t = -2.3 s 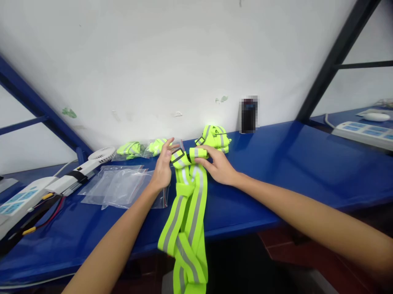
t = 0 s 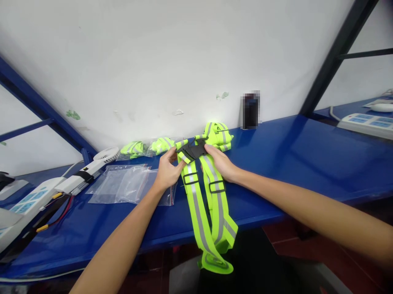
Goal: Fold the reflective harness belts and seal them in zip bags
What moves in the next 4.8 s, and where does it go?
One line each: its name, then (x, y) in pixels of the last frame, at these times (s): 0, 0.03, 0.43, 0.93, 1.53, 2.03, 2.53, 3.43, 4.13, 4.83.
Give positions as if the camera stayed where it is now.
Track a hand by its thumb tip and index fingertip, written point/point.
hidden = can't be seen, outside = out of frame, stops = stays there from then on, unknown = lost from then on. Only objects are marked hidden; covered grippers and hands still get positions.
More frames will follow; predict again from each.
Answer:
left hand: (190, 158)/(187, 148) (190, 158)/(188, 149) (189, 154)/(188, 149) (193, 157)/(189, 148) (194, 162)/(193, 154) (194, 162)/(191, 150) (198, 162)/(191, 150) (197, 160)/(190, 152) (196, 161)/(193, 153) (194, 160)/(191, 152)

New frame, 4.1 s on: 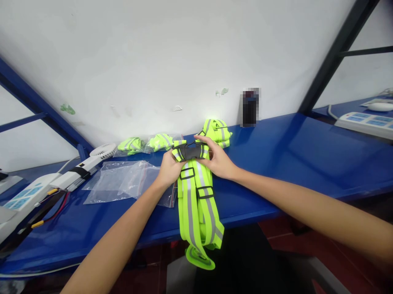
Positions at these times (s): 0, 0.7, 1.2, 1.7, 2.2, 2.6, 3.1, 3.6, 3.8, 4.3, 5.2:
left hand: (194, 157)/(191, 150) (192, 157)/(189, 148) (194, 155)/(190, 147) (193, 156)/(188, 148) (193, 155)/(188, 146) (190, 152)/(188, 145) (191, 155)/(183, 139) (191, 154)/(184, 142) (191, 155)/(181, 144) (189, 152)/(181, 145) (189, 157)/(178, 139)
right hand: (197, 158)/(192, 139) (196, 154)/(189, 141) (195, 150)/(190, 137) (196, 149)/(191, 137) (197, 148)/(198, 128) (197, 150)/(198, 130) (194, 155)/(200, 151) (195, 154)/(195, 146) (193, 155)/(196, 148) (194, 158)/(191, 143) (200, 152)/(194, 139)

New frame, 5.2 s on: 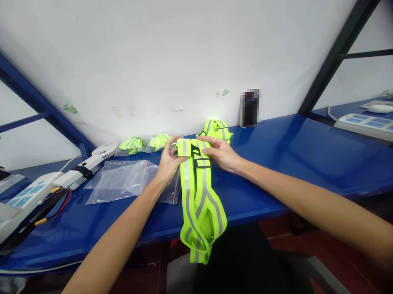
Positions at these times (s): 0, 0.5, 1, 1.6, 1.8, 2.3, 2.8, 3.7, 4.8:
left hand: (191, 156)/(181, 138) (191, 154)/(186, 143) (192, 154)/(186, 145) (191, 153)/(185, 140) (191, 153)/(186, 140) (190, 153)/(184, 145) (188, 156)/(187, 144) (193, 154)/(183, 142) (185, 157)/(186, 146)
right hand: (202, 152)/(196, 138) (199, 152)/(195, 142) (197, 156)/(194, 146) (198, 155)/(196, 144) (197, 155)/(195, 143) (198, 155)/(192, 141) (202, 153)/(192, 146) (196, 159)/(197, 141) (201, 146)/(195, 146)

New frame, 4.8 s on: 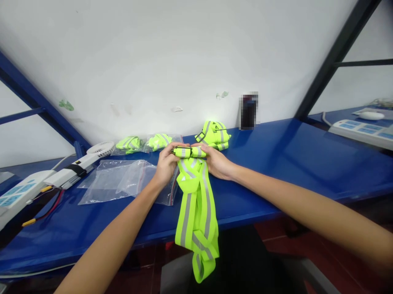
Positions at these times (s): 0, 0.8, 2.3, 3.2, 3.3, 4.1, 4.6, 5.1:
neon yellow reflective harness belt: (196, 194) (199, 196) (197, 192) (198, 189) (199, 189) (196, 183) (196, 179) (194, 180)
left hand: (183, 158)/(185, 147) (190, 151)/(190, 147) (193, 157)/(186, 139) (197, 162)/(181, 136) (197, 162)/(181, 135) (193, 156)/(187, 149) (191, 153)/(186, 146) (191, 153)/(186, 144)
right hand: (199, 147)/(193, 146) (207, 154)/(198, 136) (198, 157)/(196, 139) (198, 154)/(197, 138) (199, 153)/(198, 137) (197, 156)/(195, 139) (199, 159)/(194, 147) (196, 161)/(194, 144)

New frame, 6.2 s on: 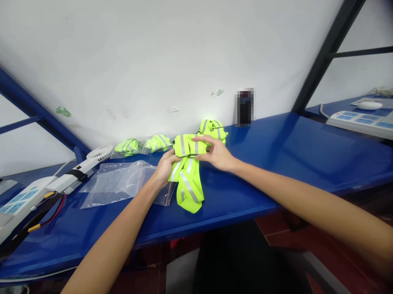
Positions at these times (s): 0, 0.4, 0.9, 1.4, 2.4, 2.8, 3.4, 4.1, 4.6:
neon yellow reflective harness belt: (189, 163) (188, 163) (190, 158) (192, 154) (193, 160) (191, 155) (195, 152) (192, 159) (194, 155)
left hand: (183, 158)/(188, 148) (188, 152)/(182, 142) (191, 154)/(188, 146) (195, 160)/(193, 161) (195, 162)/(187, 146) (190, 153)/(185, 152) (189, 155)/(186, 154) (176, 144)/(178, 158) unknown
right hand: (196, 158)/(190, 142) (194, 161)/(192, 132) (193, 153)/(194, 141) (194, 150)/(195, 138) (198, 158)/(192, 142) (199, 157)/(188, 146) (195, 147)/(189, 144) (191, 156)/(190, 132) (196, 145)/(194, 139)

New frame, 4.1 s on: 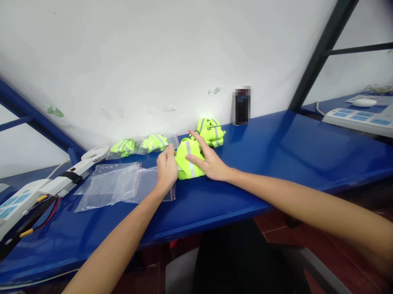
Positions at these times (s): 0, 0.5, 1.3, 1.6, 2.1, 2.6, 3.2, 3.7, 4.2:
neon yellow reflective harness belt: (189, 159) (191, 155) (194, 151) (194, 152) (193, 153) (192, 154) (190, 156) (191, 156) (191, 152)
right hand: (188, 156)/(186, 132) (192, 145)/(190, 138) (199, 140)/(196, 129) (199, 141)/(193, 133) (197, 146)/(192, 130) (191, 152)/(190, 140) (190, 154)/(186, 144) (190, 166)/(186, 150) (191, 157)/(190, 145)

